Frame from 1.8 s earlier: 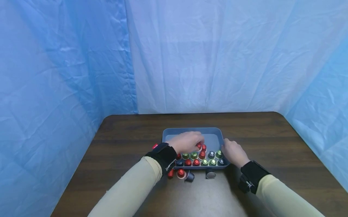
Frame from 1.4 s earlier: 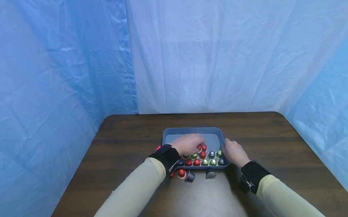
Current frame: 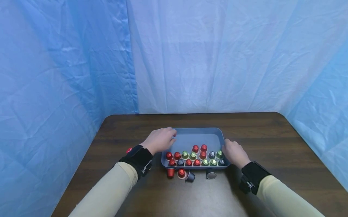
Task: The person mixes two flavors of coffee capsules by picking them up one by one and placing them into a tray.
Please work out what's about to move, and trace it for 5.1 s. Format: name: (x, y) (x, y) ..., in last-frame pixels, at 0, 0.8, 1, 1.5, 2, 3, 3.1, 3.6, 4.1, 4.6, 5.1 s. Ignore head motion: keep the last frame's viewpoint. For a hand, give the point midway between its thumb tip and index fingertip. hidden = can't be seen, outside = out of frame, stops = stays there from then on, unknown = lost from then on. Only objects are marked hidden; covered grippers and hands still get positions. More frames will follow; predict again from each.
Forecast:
black coffee capsule: (211, 175) (211, 175) (211, 175) (211, 175) (211, 175) (211, 175) (208, 176) (209, 179) (211, 179) (212, 181) (209, 167)
left hand: (174, 139) (163, 151) stops
right hand: (222, 147) (221, 147) (222, 147) (222, 146) (218, 144) (207, 175) (207, 177) (206, 180) (207, 182) (207, 184) (204, 169)

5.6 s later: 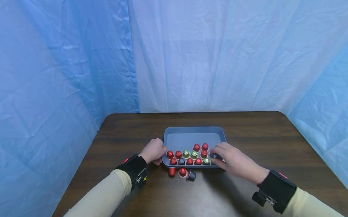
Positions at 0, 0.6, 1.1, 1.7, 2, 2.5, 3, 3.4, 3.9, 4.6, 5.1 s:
black coffee capsule: (215, 156) (233, 146) (231, 142) (216, 142) (214, 145) stops
right hand: (209, 159) (226, 148) (223, 145) (211, 145) (210, 147) (209, 147) (198, 158) (191, 175) (189, 178) (190, 181) (190, 184)

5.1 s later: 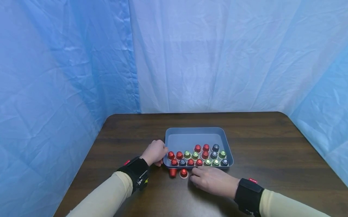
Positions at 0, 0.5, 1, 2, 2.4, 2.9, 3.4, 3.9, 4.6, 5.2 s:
black coffee capsule: hidden hidden (200, 175) (214, 151) (218, 144) (219, 140) (218, 142) (219, 145) stops
right hand: (191, 185) (191, 181) (197, 178) (210, 155) (214, 148) (216, 143) (216, 144) (215, 147) (207, 142) (189, 160)

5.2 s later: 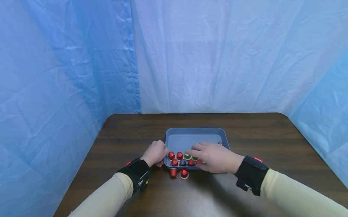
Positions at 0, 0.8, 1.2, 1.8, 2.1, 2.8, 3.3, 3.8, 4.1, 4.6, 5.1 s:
red coffee capsule: (184, 174) hidden hidden hidden hidden hidden (193, 163) (194, 150) (194, 147) (190, 147) (189, 150)
right hand: (189, 160) (180, 180) (181, 182) (186, 185) (187, 187) (190, 180) (191, 167) (191, 155) (191, 151) (187, 153) (186, 154)

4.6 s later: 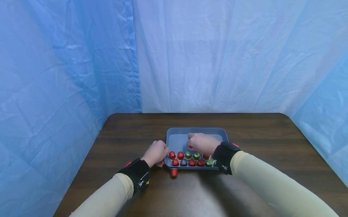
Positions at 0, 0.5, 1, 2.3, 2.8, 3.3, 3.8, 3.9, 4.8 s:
right hand: (188, 153) (187, 154) (183, 155) (169, 181) (172, 178) (174, 183) (173, 183) (172, 180) (176, 183)

